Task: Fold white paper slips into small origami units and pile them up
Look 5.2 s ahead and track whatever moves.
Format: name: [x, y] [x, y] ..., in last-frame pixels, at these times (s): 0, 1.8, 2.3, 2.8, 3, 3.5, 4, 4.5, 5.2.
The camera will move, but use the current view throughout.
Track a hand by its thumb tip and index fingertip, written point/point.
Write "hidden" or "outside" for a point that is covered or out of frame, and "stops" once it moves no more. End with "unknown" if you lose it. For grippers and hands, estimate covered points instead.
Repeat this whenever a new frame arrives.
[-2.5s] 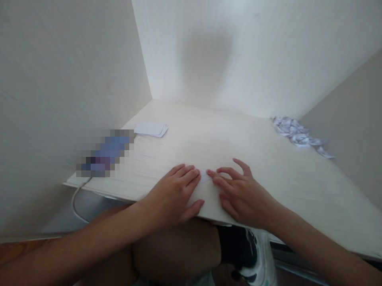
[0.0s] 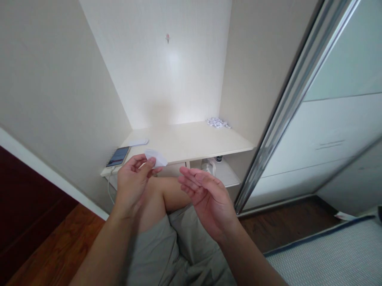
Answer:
folded white paper slip: [156, 157] [171, 139] [171, 141] [170, 140] [170, 141] [168, 141] [166, 144] [166, 145] [169, 142]
left hand: [158, 157]/[149, 157] [172, 139]/[167, 137] [172, 140]/[171, 142] [171, 140]/[171, 141] [170, 141]/[170, 141] [168, 140]/[165, 138] [166, 141]/[162, 137] [164, 143]/[162, 139] [167, 142]/[168, 143]

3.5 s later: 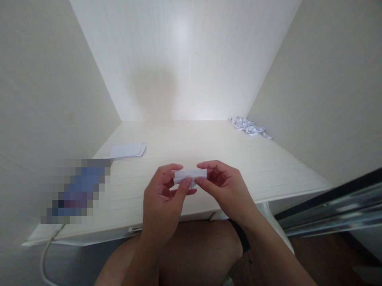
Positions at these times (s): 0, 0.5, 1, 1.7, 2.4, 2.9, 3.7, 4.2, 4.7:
folded white paper slip: [191, 176] [184, 178] [182, 180] [189, 174] [188, 175] [188, 176] [189, 178] [189, 176] [192, 177]
left hand: [191, 177]/[183, 167] [185, 175]/[174, 157] [181, 177]/[173, 159] [187, 175]/[187, 175] [189, 176]/[190, 172] [189, 177]/[192, 174] [189, 178]/[190, 177] [188, 176]/[190, 177] [188, 174]/[188, 178]
right hand: [195, 178]/[196, 167] [186, 177]/[187, 168] [184, 177]/[185, 169] [193, 173]/[203, 173] [193, 175]/[191, 173] [191, 177]/[189, 176] [192, 177]/[193, 180] [191, 176]/[192, 179] [196, 173]/[196, 177]

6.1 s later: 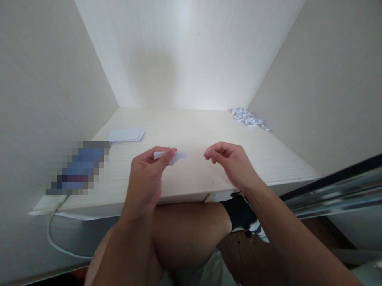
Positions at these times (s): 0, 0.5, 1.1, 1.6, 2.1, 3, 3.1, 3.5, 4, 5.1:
folded white paper slip: [171, 156] [188, 168] [194, 158] [197, 158] [197, 157] [196, 153] [198, 153] [205, 160] [205, 169] [205, 162]
left hand: [176, 149]/[174, 152] [198, 162]/[195, 165] [198, 168]/[197, 157] [202, 168]/[201, 156] [202, 167]/[199, 155] [191, 154]/[190, 154] [193, 155]/[191, 154] [204, 170]/[201, 160] [204, 164]/[205, 166] [200, 163]/[204, 163]
right hand: [208, 153]/[209, 156] [192, 167]/[196, 165] [196, 163]/[197, 165] [198, 156]/[199, 158] [197, 157]/[199, 158] [194, 156]/[197, 162] [195, 156]/[198, 162] [206, 160]/[206, 169] [207, 174]/[206, 176] [200, 162]/[198, 166]

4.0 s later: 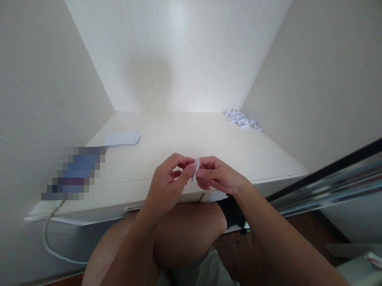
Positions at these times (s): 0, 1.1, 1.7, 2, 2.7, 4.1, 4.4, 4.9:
folded white paper slip: [196, 168] [196, 161] [198, 172] [201, 182] [211, 189] [211, 173] [208, 170] [205, 168]
left hand: [195, 163]/[197, 165] [191, 163]/[194, 162] [196, 163]/[197, 166] [199, 166]/[199, 177] [199, 173]/[202, 175] [201, 177]/[200, 169] [198, 172]/[196, 166] [196, 169]/[192, 164]
right hand: [197, 172]/[197, 175] [191, 162]/[189, 165] [197, 167]/[202, 165] [197, 175]/[201, 163] [213, 185]/[217, 171] [217, 172]/[215, 164] [216, 167]/[214, 160] [213, 164]/[217, 162]

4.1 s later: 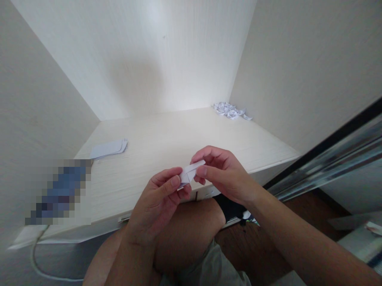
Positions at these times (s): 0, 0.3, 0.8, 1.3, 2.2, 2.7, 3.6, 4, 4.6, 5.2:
folded white paper slip: [190, 172] [187, 170] [185, 167] [183, 168] [188, 168] [187, 170] stops
left hand: [180, 177]/[181, 169] [177, 173]/[177, 166] [176, 170]/[174, 166] [174, 171]/[171, 166] [179, 171]/[176, 166] [178, 170]/[175, 165] [179, 176]/[176, 167] [179, 174]/[177, 167] stops
right hand: [195, 170]/[194, 162] [194, 165]/[191, 158] [191, 163]/[196, 159] [188, 166]/[196, 162] [195, 164]/[202, 161] [193, 174]/[200, 169] [199, 170]/[198, 168] [201, 173]/[195, 171] [203, 172]/[198, 172] [202, 176]/[197, 179]

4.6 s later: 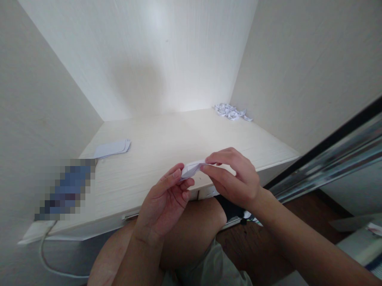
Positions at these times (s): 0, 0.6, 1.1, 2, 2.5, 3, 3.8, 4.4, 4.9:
folded white paper slip: [192, 169] [189, 169] [188, 170] [186, 178] [182, 184] [180, 182] [180, 188] [181, 192] [183, 199]
left hand: [184, 171]/[182, 165] [182, 170]/[180, 165] [182, 171]/[180, 166] [176, 174]/[176, 167] [172, 178]/[175, 172] [171, 179]/[175, 172] [171, 184]/[174, 177] [172, 195]/[171, 185] [176, 208]/[176, 195]
right hand: [206, 170]/[201, 170] [205, 174]/[201, 176] [201, 172]/[201, 171] [204, 177]/[197, 185] [204, 180]/[191, 185] [196, 181]/[190, 181] [196, 189]/[187, 193] [198, 186]/[194, 193] [200, 184]/[198, 192]

